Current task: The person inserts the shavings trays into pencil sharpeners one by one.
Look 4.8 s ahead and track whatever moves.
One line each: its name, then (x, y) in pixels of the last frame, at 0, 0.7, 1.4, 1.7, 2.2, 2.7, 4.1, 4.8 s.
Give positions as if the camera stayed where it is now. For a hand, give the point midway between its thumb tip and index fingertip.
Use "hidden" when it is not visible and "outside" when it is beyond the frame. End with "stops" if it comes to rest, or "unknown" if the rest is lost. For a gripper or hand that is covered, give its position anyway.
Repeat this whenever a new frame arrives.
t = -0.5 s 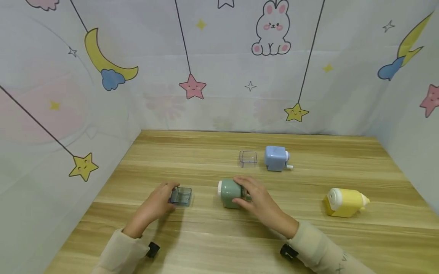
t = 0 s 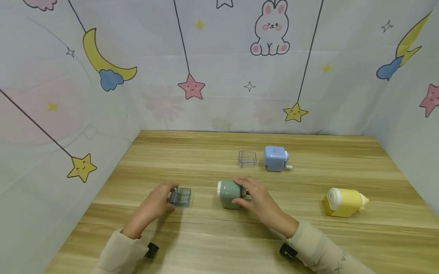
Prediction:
smoky green transparent shavings tray: (181, 196) (183, 197) (185, 196) (187, 195) (191, 195) (192, 195) (193, 195) (196, 195)
left hand: (174, 195) (175, 196) (179, 195) (180, 195) (184, 195) (185, 194) (186, 195) (189, 194)

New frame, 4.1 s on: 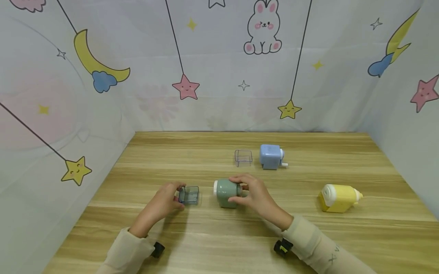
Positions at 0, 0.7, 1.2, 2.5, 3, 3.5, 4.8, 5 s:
smoky green transparent shavings tray: (189, 195) (192, 195) (194, 196) (200, 195) (203, 194) (205, 195) (210, 196) (210, 196)
left hand: (182, 195) (185, 195) (187, 195) (193, 194) (196, 194) (198, 194) (204, 195) (204, 196)

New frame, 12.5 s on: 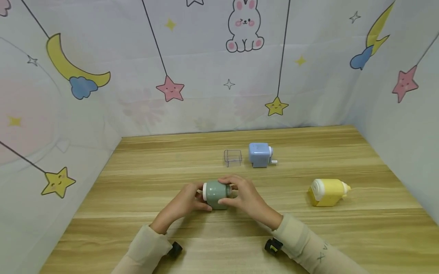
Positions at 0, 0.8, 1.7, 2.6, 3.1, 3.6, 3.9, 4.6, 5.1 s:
left hand: (210, 198) (208, 198) (197, 186) (197, 176) (202, 169) (206, 164) (211, 161) (218, 157) (223, 156)
right hand: (215, 190) (214, 191) (227, 181) (261, 164) (264, 157) (263, 152) (260, 150) stops

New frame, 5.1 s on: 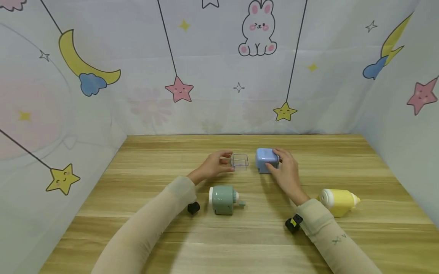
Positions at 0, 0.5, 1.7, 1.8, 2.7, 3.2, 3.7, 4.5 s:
clear plastic shavings tray: (239, 161) (241, 162) (244, 163) (244, 163) (246, 163) (247, 163) (248, 163) (252, 163)
left hand: (230, 160) (232, 160) (235, 161) (235, 161) (236, 161) (238, 162) (239, 162) (242, 163)

